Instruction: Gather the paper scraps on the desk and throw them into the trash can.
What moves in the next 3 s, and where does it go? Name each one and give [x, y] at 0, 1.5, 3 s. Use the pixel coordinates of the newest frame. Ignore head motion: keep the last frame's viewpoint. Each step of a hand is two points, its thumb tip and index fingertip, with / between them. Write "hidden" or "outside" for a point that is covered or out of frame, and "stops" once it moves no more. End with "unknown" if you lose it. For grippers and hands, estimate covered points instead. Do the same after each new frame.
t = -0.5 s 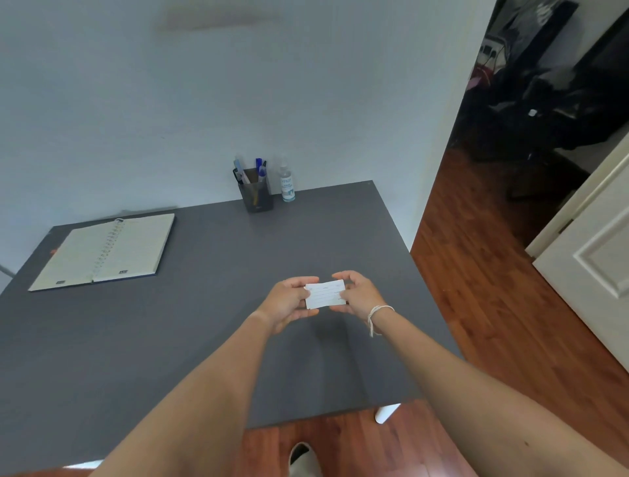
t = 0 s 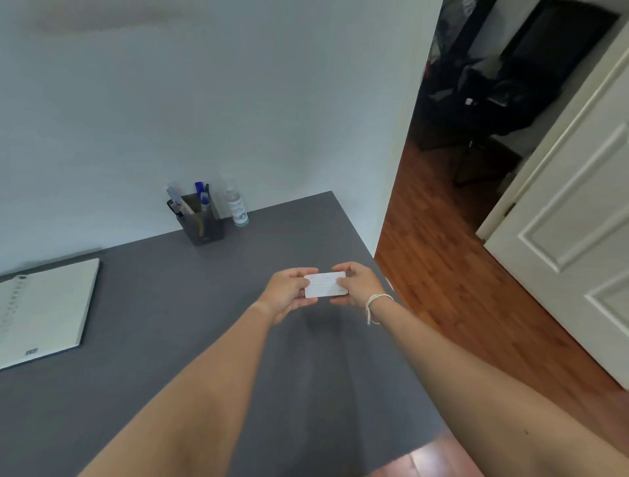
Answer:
white paper scrap: [325, 284] [368, 263] [362, 282]
left hand: [309, 284]/[318, 274] [366, 250]/[352, 235] [365, 250]/[353, 236]
right hand: [338, 283]/[331, 273] [377, 262]/[369, 257] [364, 276]/[363, 273]

